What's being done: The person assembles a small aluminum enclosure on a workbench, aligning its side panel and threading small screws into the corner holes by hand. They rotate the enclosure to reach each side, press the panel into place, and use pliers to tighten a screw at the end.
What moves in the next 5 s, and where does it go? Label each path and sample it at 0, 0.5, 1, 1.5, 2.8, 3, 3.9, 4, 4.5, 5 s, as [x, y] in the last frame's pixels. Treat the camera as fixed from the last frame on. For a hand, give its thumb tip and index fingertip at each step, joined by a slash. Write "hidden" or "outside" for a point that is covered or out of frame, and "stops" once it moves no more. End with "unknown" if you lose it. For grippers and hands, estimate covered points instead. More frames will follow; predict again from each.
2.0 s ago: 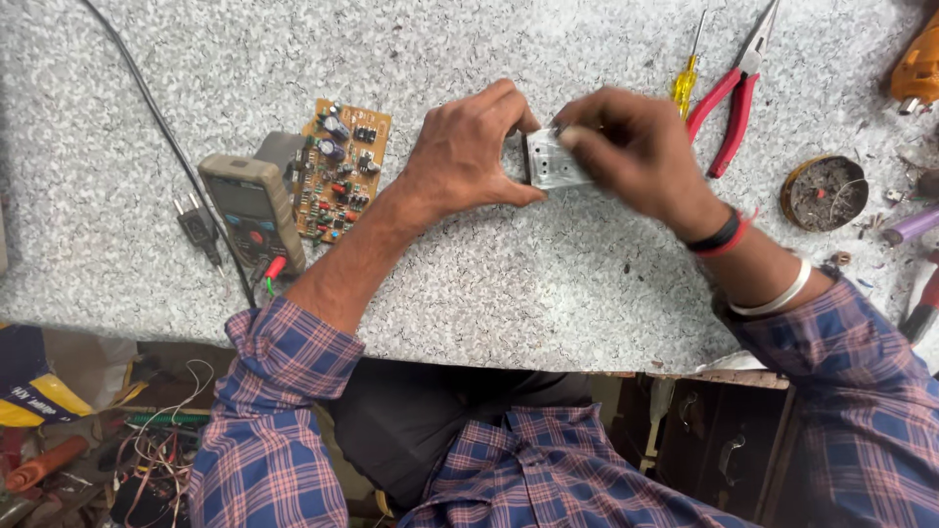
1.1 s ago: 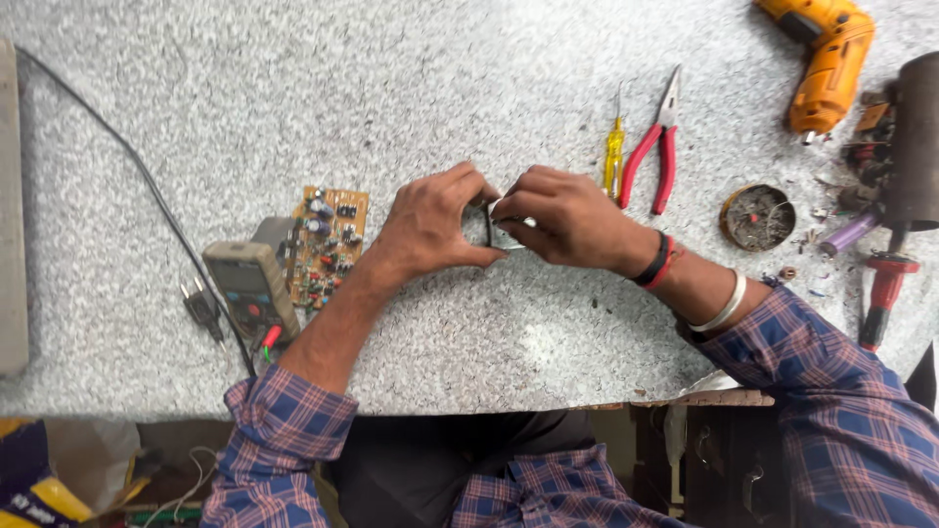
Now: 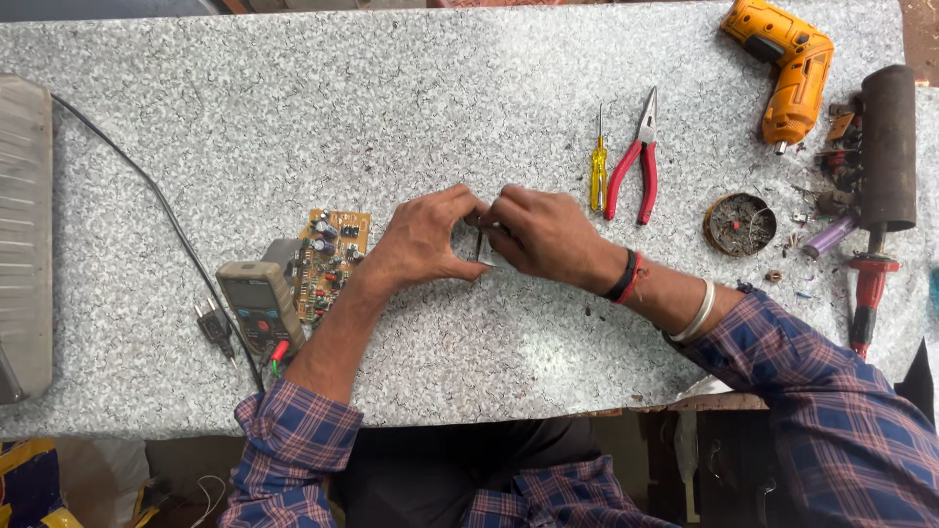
aluminum heat sink block with holes: [515, 241] [512, 241] [518, 243] [517, 244] [518, 245] [518, 243] [497, 272] [493, 281] [489, 265] [483, 274]
left hand: [481, 275]/[483, 218] [484, 274]/[481, 221] [483, 275]/[483, 219] [482, 272]/[487, 220] [477, 273]/[486, 216] [479, 269]/[490, 209] [484, 214]/[497, 180] [489, 222]/[499, 190] [483, 206]/[490, 194] [482, 209]/[486, 197]
right hand: [488, 243]/[491, 231] [484, 248]/[486, 233] [486, 249]/[492, 235] [492, 243]/[499, 231] [501, 252]/[513, 240] [509, 245]/[519, 228] [502, 284]/[499, 270] [499, 288]/[495, 273] [496, 280]/[505, 264] [490, 284]/[488, 267]

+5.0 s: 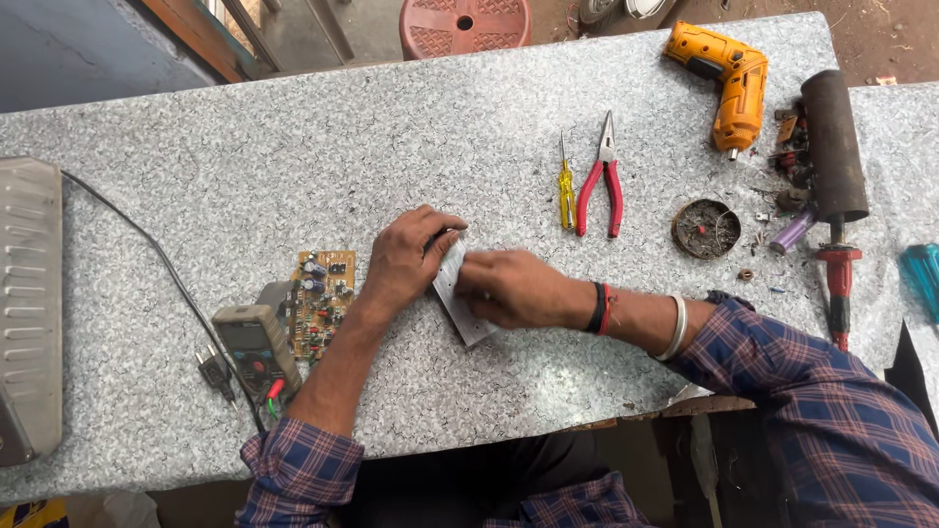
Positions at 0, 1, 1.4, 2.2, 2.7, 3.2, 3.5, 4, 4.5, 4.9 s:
aluminum heat sink block with holes: [464, 298] [460, 298] [462, 295] [457, 280] [451, 289] [444, 279] [453, 279] stops
small dark metal tool: hidden hidden hidden hidden [456, 261] [468, 226] stops
left hand: [456, 237]/[459, 225] [452, 239]/[442, 225] [452, 241]/[428, 223] [458, 250]/[443, 198] [445, 242]/[446, 215] [414, 228]/[422, 200] [417, 237]/[412, 181] stops
right hand: [470, 306]/[467, 290] [469, 302]/[464, 290] [465, 303]/[467, 289] [462, 297]/[465, 278] [471, 270]/[463, 259] [467, 230]/[469, 215] stops

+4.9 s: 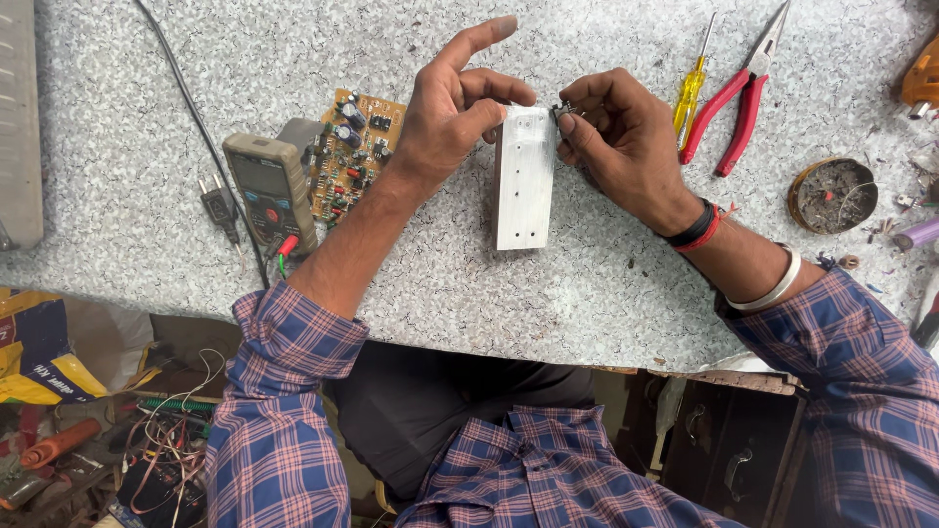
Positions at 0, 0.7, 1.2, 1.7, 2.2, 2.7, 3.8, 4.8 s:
aluminum heat sink block with holes: [524, 177] [534, 179] [544, 184] [553, 189] [557, 184] [557, 183] [550, 183] [553, 193]
left hand: [496, 113]/[507, 23] [507, 112]/[523, 48] [538, 127]/[546, 107] [539, 134]/[546, 114] [539, 128]/[547, 110] [538, 126]/[548, 107] [541, 121]/[542, 104] [543, 126]/[541, 121]
right hand: [565, 119]/[570, 101] [565, 117]/[570, 98] [564, 116]/[564, 96] [565, 122]/[561, 111] [566, 115]/[557, 102] [567, 115]/[561, 111] [560, 126]/[561, 110] [559, 124]/[560, 121]

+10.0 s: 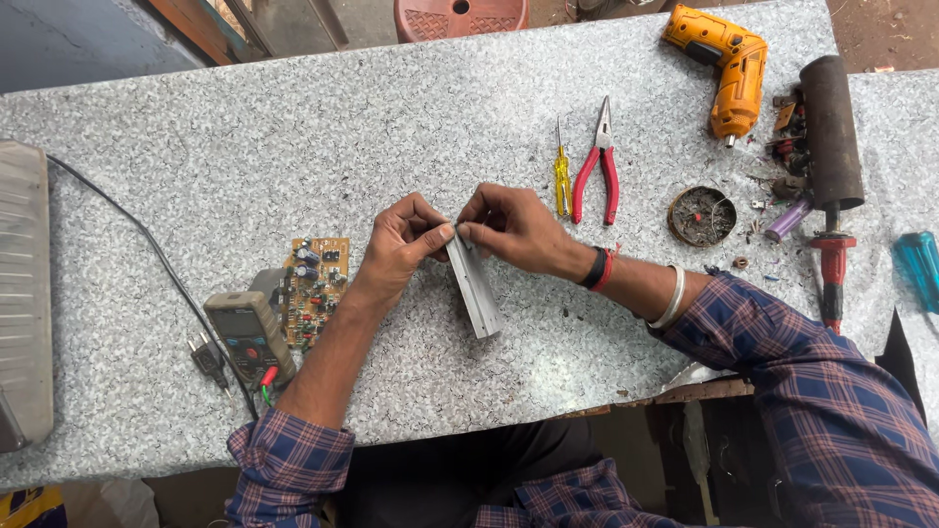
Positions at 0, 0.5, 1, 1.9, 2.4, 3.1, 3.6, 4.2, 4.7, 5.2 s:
aluminum heat sink block with holes: [472, 282] [471, 283] [469, 282] [442, 278] [442, 280] [442, 279] [440, 280] [441, 281] stops
right hand: [463, 233]/[467, 228] [463, 231]/[468, 227] [463, 233]/[468, 226] [459, 242]/[466, 233] [457, 262]/[463, 249] [459, 256]/[466, 243] [459, 248]/[471, 240] [459, 240]/[467, 235] [459, 230]/[470, 227] [461, 228]/[470, 226]

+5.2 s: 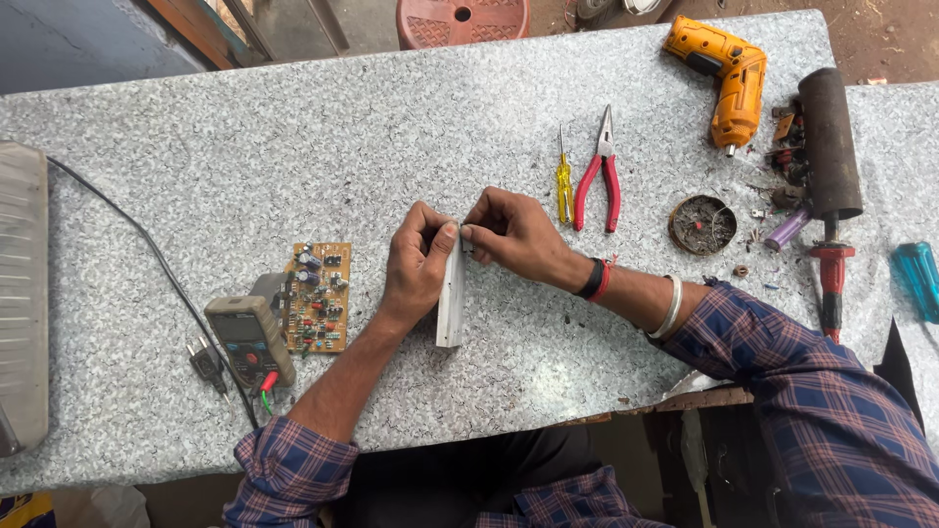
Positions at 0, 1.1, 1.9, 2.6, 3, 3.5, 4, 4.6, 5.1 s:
right hand: [464, 234]/[473, 232] [467, 228]/[472, 230] [466, 236]/[471, 233] [465, 240]/[471, 236] [465, 239]/[471, 236] [465, 245]/[472, 242] [463, 242]/[468, 239] [462, 229]/[468, 228] [464, 220]/[465, 214]

